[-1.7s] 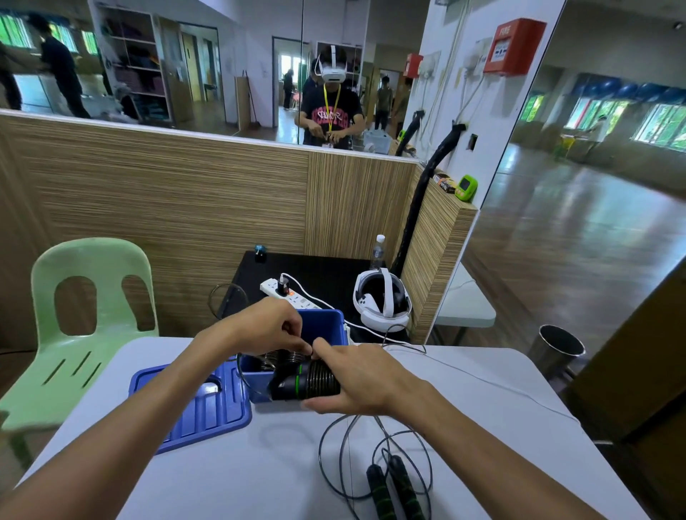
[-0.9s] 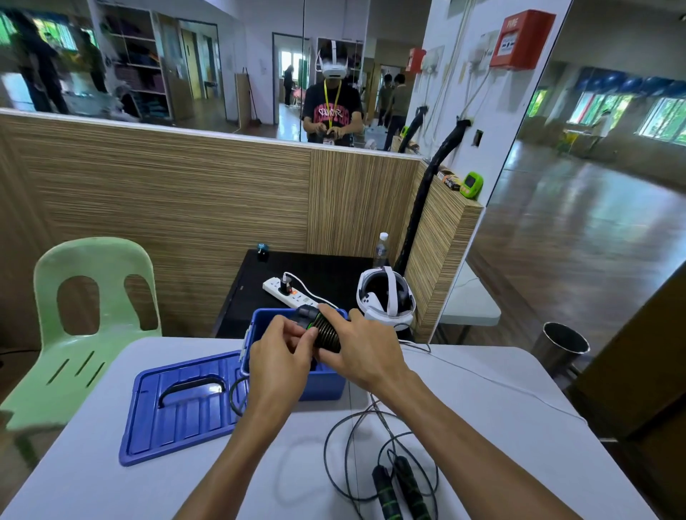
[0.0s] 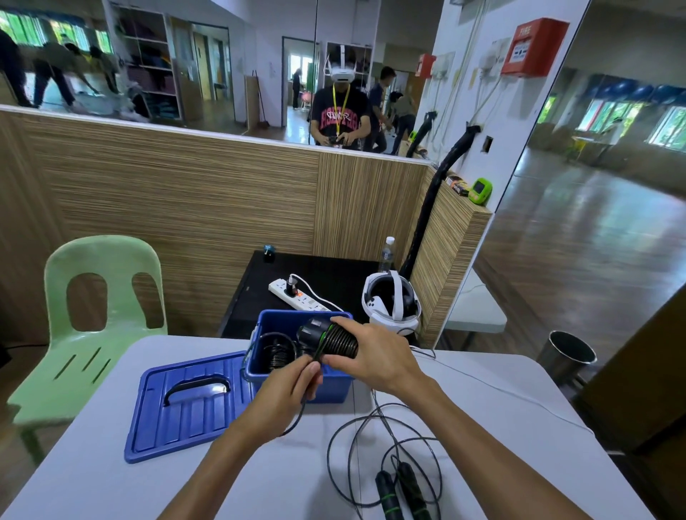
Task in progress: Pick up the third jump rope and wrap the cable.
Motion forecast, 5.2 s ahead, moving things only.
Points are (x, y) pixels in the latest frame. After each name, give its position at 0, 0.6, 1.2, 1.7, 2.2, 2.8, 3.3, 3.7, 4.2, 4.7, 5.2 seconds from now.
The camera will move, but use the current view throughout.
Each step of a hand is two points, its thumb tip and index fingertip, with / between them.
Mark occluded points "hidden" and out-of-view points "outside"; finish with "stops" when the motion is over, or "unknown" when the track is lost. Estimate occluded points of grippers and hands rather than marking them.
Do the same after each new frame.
black jump rope with coiled cable: (330, 340) (320, 361) (325, 369) (312, 402) (326, 370) (348, 346) (352, 347) (365, 339) (390, 332) (394, 333) (365, 361)
left hand: (315, 360)/(319, 385) (313, 370)/(326, 364) (313, 377)/(328, 348) (314, 361)/(308, 360) (313, 333)/(318, 320) (286, 322)/(304, 327) (336, 342)/(324, 343) (328, 335)/(306, 356) (300, 321)/(292, 347) (308, 352)/(304, 361) (370, 316)/(374, 312)
right hand: (323, 353)/(331, 309) (306, 380)/(312, 344) (313, 389)/(312, 344) (302, 422)/(314, 379) (317, 383)/(328, 350) (337, 352)/(345, 329) (338, 355)/(346, 326) (355, 345)/(363, 312) (378, 337)/(389, 307) (384, 338)/(397, 309) (354, 364)/(363, 336)

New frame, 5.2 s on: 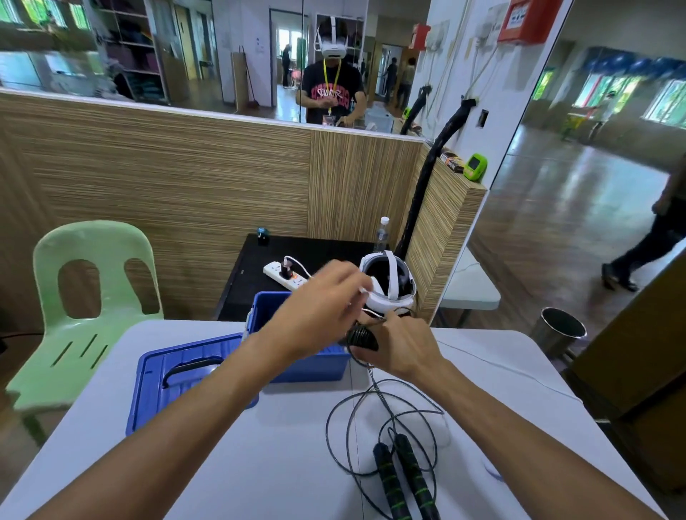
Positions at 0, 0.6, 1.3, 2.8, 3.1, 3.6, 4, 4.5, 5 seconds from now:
black jump rope with coiled cable: (361, 337) (356, 342) (363, 351) (370, 324) (360, 330) (360, 323) (356, 318) (356, 313) (332, 373)
left hand: (365, 292)/(369, 288) (369, 293)/(369, 307) (306, 274)/(303, 298) (359, 324)/(357, 324) (347, 351)/(347, 357) (347, 324)/(344, 333) (340, 327)/(339, 356) (324, 343)/(320, 374) (346, 340)/(313, 356)
right hand: (350, 341)/(359, 313) (346, 347)/(348, 305) (361, 363)/(357, 317) (360, 330)/(370, 295) (350, 339)/(358, 301) (348, 331)/(360, 296) (346, 328)/(357, 295) (343, 324)/(350, 293) (325, 386)/(314, 345)

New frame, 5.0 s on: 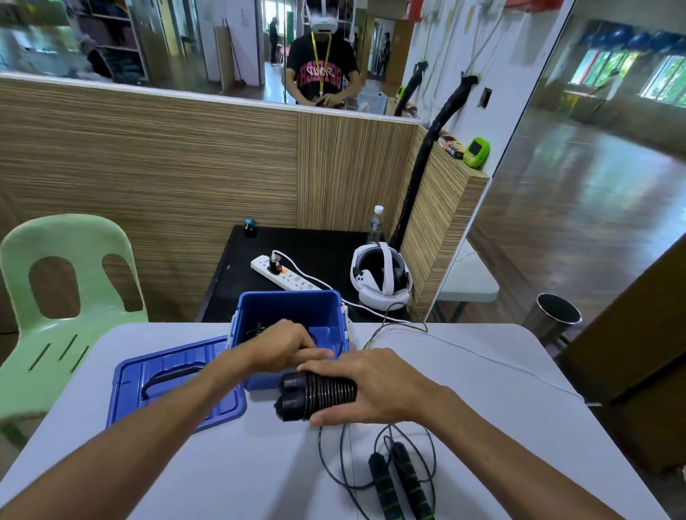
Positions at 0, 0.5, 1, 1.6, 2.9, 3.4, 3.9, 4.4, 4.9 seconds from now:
black jump rope with coiled cable: (320, 395) (328, 364) (321, 352) (321, 351) (306, 367) (317, 368) (318, 369) (319, 379) (315, 391)
left hand: (337, 354)/(301, 371) (321, 328)/(317, 340) (313, 323)/(306, 339) (310, 322)/(309, 329) (285, 351)/(281, 352) (302, 359)/(306, 355) (300, 348)/(298, 352) (300, 356)/(304, 369) (304, 369)/(308, 384)
right hand: (312, 416)/(299, 365) (316, 381)/(325, 344) (309, 367)/(315, 335) (310, 363)/(307, 329) (296, 385)/(294, 341) (308, 383)/(309, 346) (308, 380)/(304, 342) (311, 396)/(309, 349) (310, 407)/(306, 364)

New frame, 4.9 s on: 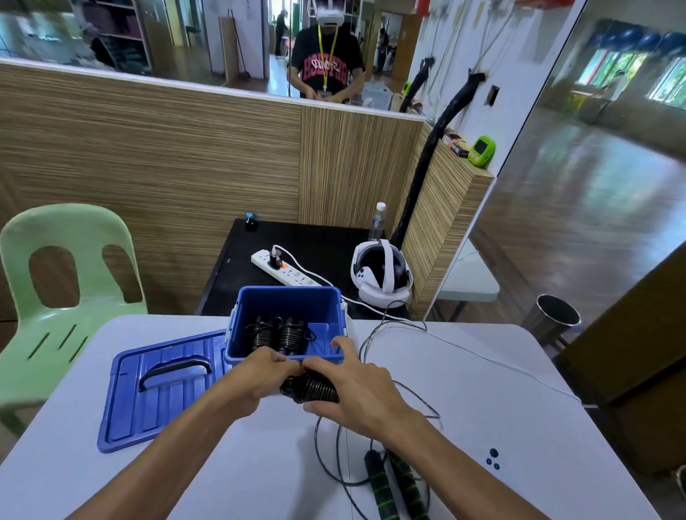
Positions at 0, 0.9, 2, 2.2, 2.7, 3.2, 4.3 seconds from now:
black jump rope with coiled cable: (313, 388) (325, 384) (333, 376) (332, 372) (348, 353) (342, 333) (313, 314)
left hand: (302, 366)/(306, 381) (308, 379)/(317, 367) (320, 372)/(319, 360) (327, 365)/(321, 369) (351, 376)/(348, 376) (328, 352)/(330, 351) (283, 304)/(282, 301)
right hand: (308, 403)/(304, 361) (314, 404)/(319, 369) (324, 396)/(325, 358) (324, 386)/(329, 353) (341, 370)/(357, 322) (330, 346)/(360, 300) (308, 322)/(330, 291)

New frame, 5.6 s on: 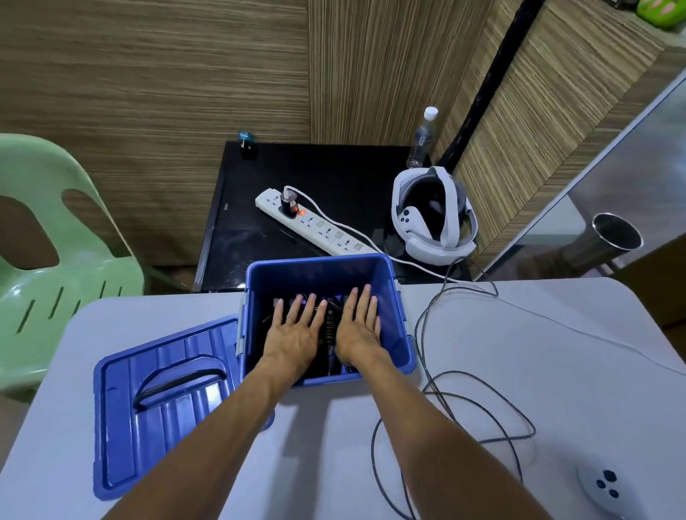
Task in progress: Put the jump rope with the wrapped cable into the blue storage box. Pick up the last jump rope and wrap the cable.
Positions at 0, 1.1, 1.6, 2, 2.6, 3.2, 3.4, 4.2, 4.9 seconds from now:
black jump rope with coiled cable: (338, 327) (361, 325) stops
left hand: (318, 333)/(321, 296) (458, 519)/(505, 490) outside outside (377, 476)/(422, 428) outside/(562, 322) outside/(528, 325) (538, 370)/(496, 378) (598, 447)/(585, 452)
right hand: (345, 352)/(361, 288) outside/(505, 501) outside/(515, 517) outside/(460, 512) (466, 464)/(448, 386) (583, 406)/(589, 302) (590, 416)/(583, 269) (629, 373)/outside (645, 461)/outside

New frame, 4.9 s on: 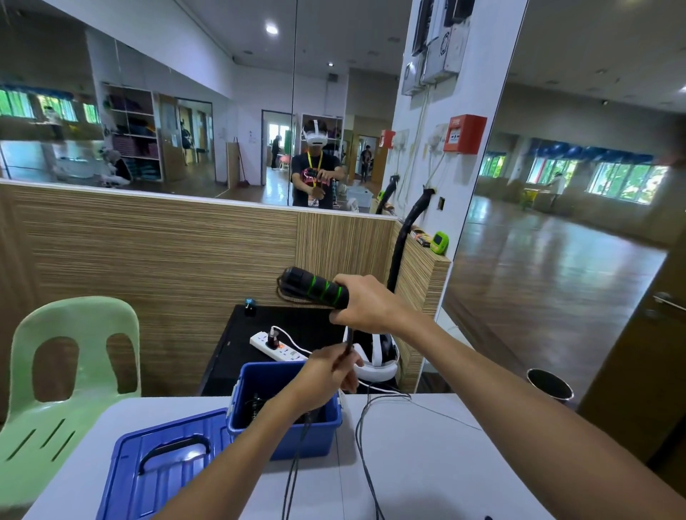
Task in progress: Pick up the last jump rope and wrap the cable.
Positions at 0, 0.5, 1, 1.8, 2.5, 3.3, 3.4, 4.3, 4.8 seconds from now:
jump rope with black and green handles: (317, 288) (317, 361) (326, 341) (314, 372) (317, 357) (315, 361) (316, 362) (315, 361) (319, 352)
left hand: (355, 353)/(360, 365) (332, 331)/(316, 329) (352, 352)/(352, 354) (331, 312)/(323, 330) (335, 372)/(333, 345) (327, 364)/(341, 382) (328, 369)/(344, 380) (333, 401)/(337, 389) (341, 382)/(353, 389)
right hand: (331, 319)/(334, 304) (342, 370)/(341, 338) (349, 353)/(352, 339) (336, 378)/(338, 333) (335, 368)/(347, 345) (335, 370)/(344, 351) (334, 373)/(346, 349) (343, 369)/(345, 348) (348, 366)/(346, 346)

